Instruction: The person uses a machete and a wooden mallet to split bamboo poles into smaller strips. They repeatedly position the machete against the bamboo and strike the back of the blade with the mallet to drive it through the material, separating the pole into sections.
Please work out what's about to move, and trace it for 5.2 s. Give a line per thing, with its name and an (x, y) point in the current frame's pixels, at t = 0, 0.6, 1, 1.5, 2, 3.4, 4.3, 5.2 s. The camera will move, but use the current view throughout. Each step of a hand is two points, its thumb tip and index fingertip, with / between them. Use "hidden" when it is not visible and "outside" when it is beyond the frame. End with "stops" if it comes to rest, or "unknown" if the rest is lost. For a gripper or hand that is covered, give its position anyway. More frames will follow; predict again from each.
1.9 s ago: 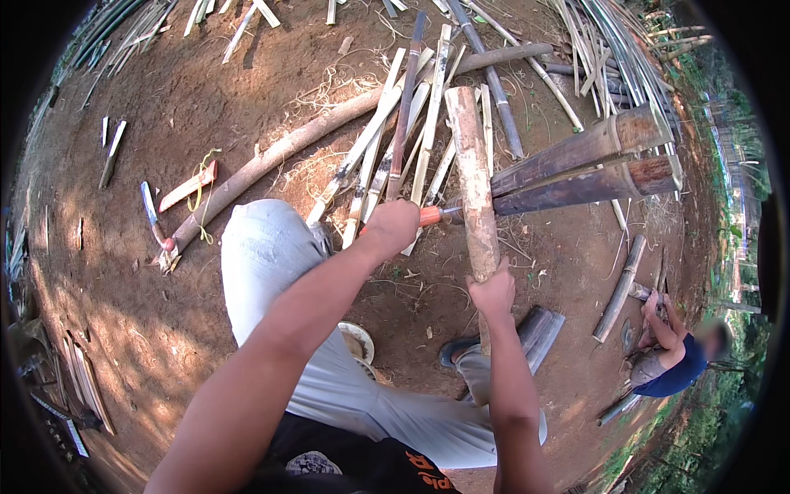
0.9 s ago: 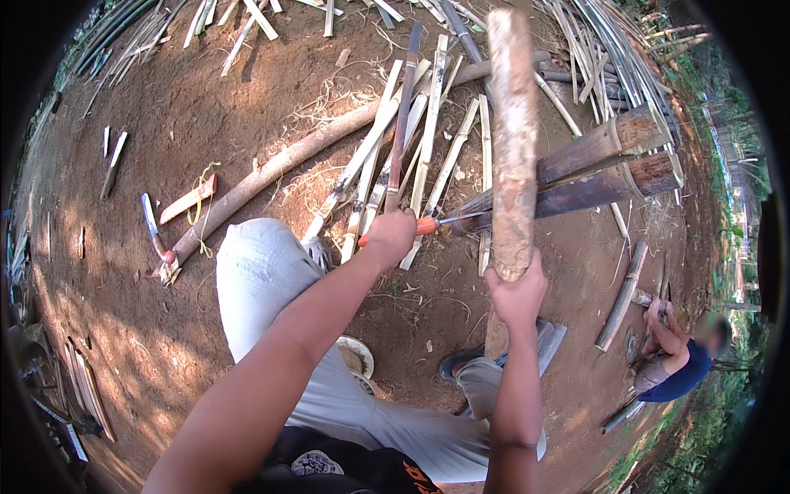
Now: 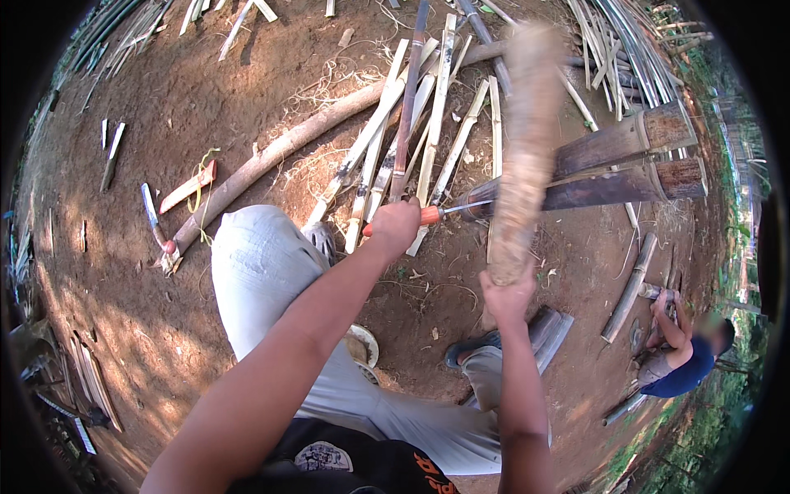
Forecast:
machete with orange handle: (449, 211) (440, 212) (443, 209) (430, 226) (433, 221) (492, 100) (538, 103) (613, 163)
wooden log mallet: (520, 191) (617, 204) (487, 206) (467, 230) (462, 239) (437, 279) stops
dark bamboo half section: (592, 190) (546, 198) (591, 168) (591, 224) (524, 295) (524, 295) (593, 212) (605, 203)
dark bamboo half section: (590, 151) (559, 157) (590, 130) (600, 163) (667, 273) stops
left hand: (406, 225)/(408, 213) (397, 224)/(399, 217) (403, 227)/(405, 215) (397, 251)/(397, 236) (395, 249)/(395, 244) (453, 157)/(443, 151) (486, 181)/(480, 166) (531, 237)/(532, 211)
right hand: (484, 269)/(513, 250) (499, 250)/(527, 232) (484, 269)/(506, 250) (464, 282)/(489, 264) (453, 293)/(476, 279) (451, 291)/(473, 279) (576, 207)/(613, 219) (560, 173)/(619, 202)

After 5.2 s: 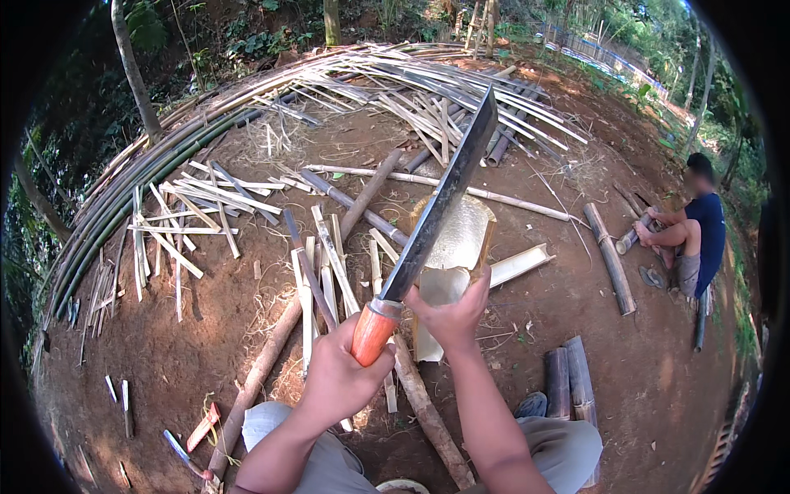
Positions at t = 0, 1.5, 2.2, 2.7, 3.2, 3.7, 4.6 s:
machete with orange handle: (416, 253) (428, 260) (430, 259) (431, 259) (430, 261) (418, 252) (431, 285)
dark bamboo half section: (444, 278) (446, 280) (447, 283) (447, 283) (448, 283) (435, 279) (446, 295)
left hand: (390, 352)/(386, 334) (401, 354)/(394, 339) (400, 353)/(397, 334) (399, 355)/(396, 335) (406, 357)/(398, 337) (398, 350)/(387, 324) (399, 374)/(391, 353)
right hand: (412, 285)/(470, 259) (410, 290)/(470, 263) (406, 299)/(481, 262) (408, 302)/(481, 262) (410, 295)/(471, 267) (450, 332)/(499, 317) (479, 246)/(484, 235)

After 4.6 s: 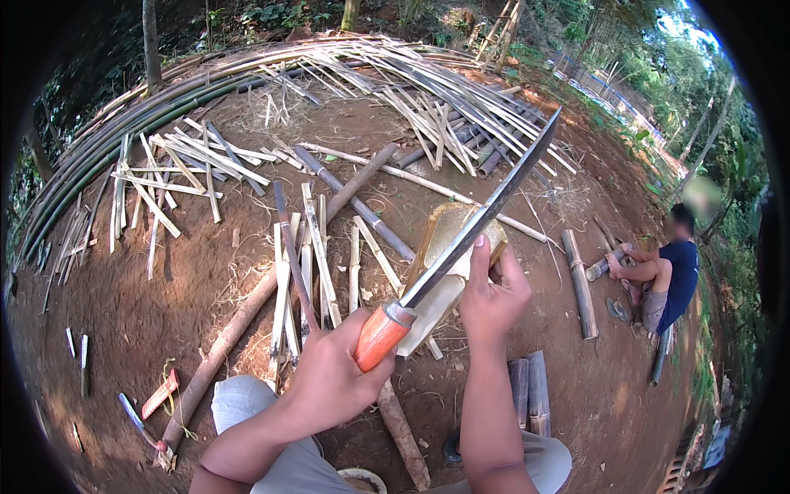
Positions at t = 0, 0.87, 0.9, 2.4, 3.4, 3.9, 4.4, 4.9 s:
machete with orange handle: (434, 272) (437, 271) (438, 271) (444, 297) (417, 253) (412, 245) (373, 208) (385, 216)
dark bamboo half section: (442, 284) (443, 285) (444, 285) (453, 304) (454, 279) (438, 290) (439, 280) (455, 281)
left hand: (393, 354)/(386, 332) (399, 346)/(390, 329) (398, 346)/(390, 329) (392, 373)/(391, 353) (394, 335)/(384, 336) (389, 326)/(381, 333) (348, 302)/(346, 321) (362, 307)/(361, 321)
right hand: (480, 244)/(484, 236) (477, 248)/(488, 233) (477, 248)/(488, 233) (488, 278)/(487, 268) (488, 257)/(516, 231) (464, 327)/(456, 245) (471, 288)/(474, 253) (465, 243)/(485, 216)

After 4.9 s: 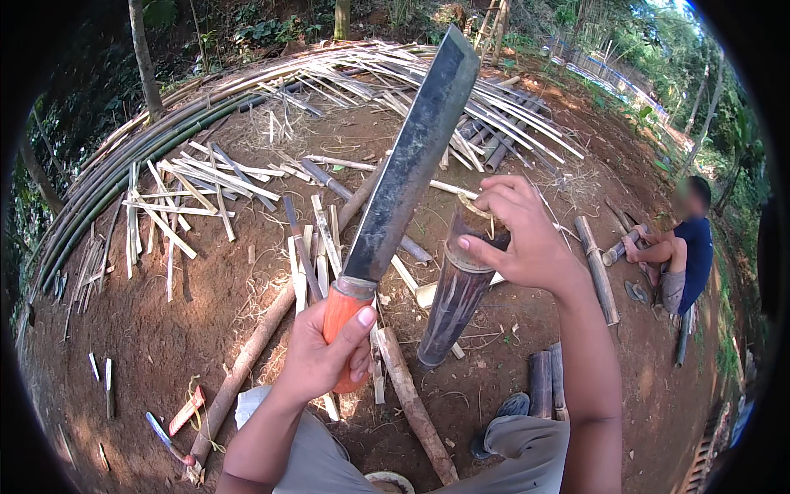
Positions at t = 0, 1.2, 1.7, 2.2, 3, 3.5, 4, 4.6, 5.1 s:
machete with orange handle: (384, 222) (426, 251) (427, 251) (424, 248) (422, 248) (421, 246) (425, 246) (431, 249) (420, 243)
wooden log mallet: (413, 408) (413, 408) (413, 408) (413, 408) (413, 408) (417, 419) (404, 360) (492, 376) (712, 253)
dark bamboo half section: (460, 279) (449, 269) (449, 271) (448, 268) (444, 267) (434, 245) (420, 250) (431, 249) (430, 249)
left hand: (368, 312)/(369, 325) (409, 319)/(400, 328) (411, 320)/(399, 322) (409, 319)/(398, 315) (411, 321)/(391, 313) (415, 317)/(389, 315) (423, 315)/(397, 309) (427, 319)/(401, 322) (412, 311)/(386, 311)
right hand: (467, 240)/(485, 212) (470, 216)/(484, 176) (466, 223)/(473, 191) (462, 221)/(469, 193) (458, 223)/(471, 189) (400, 401)/(427, 379) (412, 386)/(424, 364) (515, 394)/(516, 352) (673, 275)/(703, 231)

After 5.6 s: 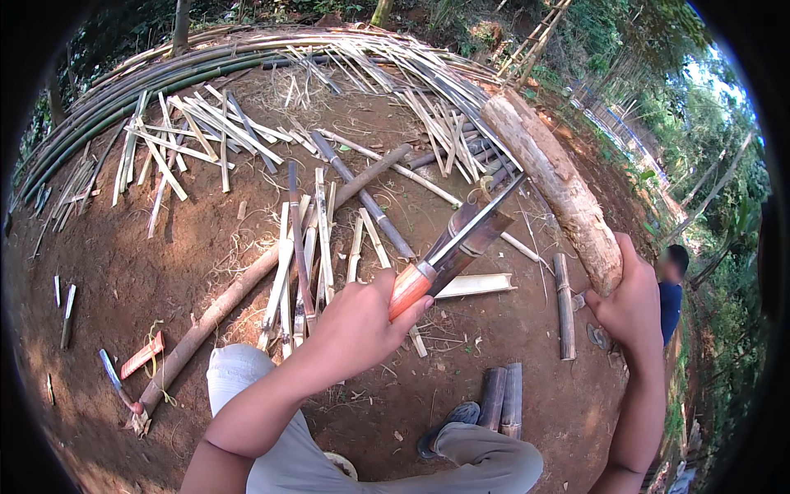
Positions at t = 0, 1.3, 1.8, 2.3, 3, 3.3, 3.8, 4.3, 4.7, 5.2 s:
machete with orange handle: (447, 248) (451, 252) (438, 265) (436, 274) (429, 276) (428, 290) (407, 296) (407, 304) (390, 303) (412, 282)
wooden log mallet: (578, 216) (559, 247) (669, 230) (607, 228) (621, 240) (515, 270) (593, 258) (491, 295) (415, 399) (379, 414)
dark bamboo half section: (460, 247) (459, 262) (455, 261) (455, 265) (453, 263) (460, 266) (447, 262) (454, 263) (438, 261) (437, 272)
left hand: (424, 305)/(387, 303) (416, 317)/(385, 306) (394, 334)/(365, 322) (385, 336)/(359, 320) (385, 333)/(362, 317) (388, 343)/(366, 328) (372, 343)/(355, 326) (375, 343)/(361, 331) (364, 341)/(357, 327) (380, 323)/(367, 322)
right hand: (596, 291)/(614, 236) (553, 285)/(574, 240) (615, 242)/(642, 213) (582, 248)/(608, 210) (593, 250)/(617, 221) (517, 296)/(536, 267) (580, 241)/(601, 227) (472, 311)/(494, 292) (413, 384)/(435, 381) (382, 362)/(394, 346)

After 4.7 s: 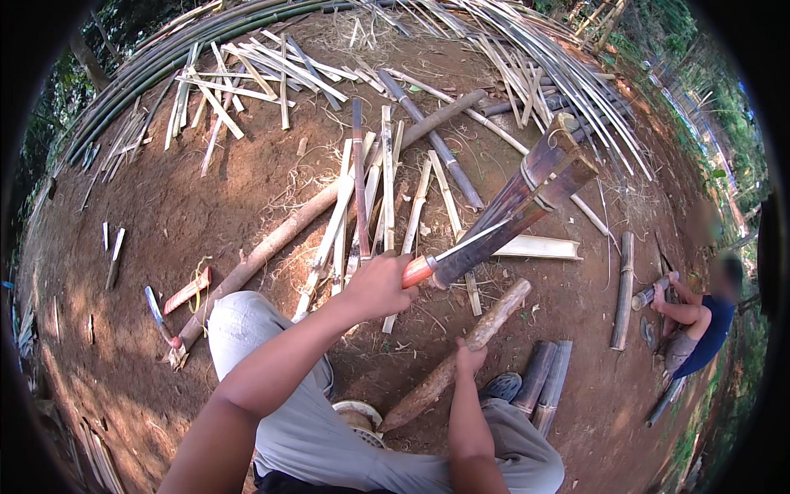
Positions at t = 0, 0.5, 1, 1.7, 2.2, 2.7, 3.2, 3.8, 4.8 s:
machete with orange handle: (451, 252) (489, 227) (494, 233) (437, 251) (436, 255) (408, 252) (396, 221) (395, 230) (431, 271)
wooden log mallet: (459, 358) (418, 371) (418, 371) (444, 359) (664, 296) (508, 302) (489, 314) (483, 306) (515, 309)
dark bamboo half section: (509, 212) (525, 216) (539, 220) (520, 211) (521, 213) (484, 195) (445, 195) (447, 185) (507, 212)
left hand: (416, 291)/(410, 274) (436, 273)/(422, 270) (438, 271)/(426, 263) (401, 280)/(395, 265) (397, 283)/(391, 271) (384, 282)/(381, 265) (372, 259)/(357, 254) (381, 271)/(365, 264) (491, 485)/(524, 466)
right hand: (461, 342)/(483, 342) (431, 316)/(447, 301) (383, 327)/(380, 302) (422, 369)/(441, 374) (612, 285)/(643, 287) (487, 327)/(510, 308) (466, 303)/(480, 302) (463, 295)/(480, 296) (497, 325)/(520, 311)

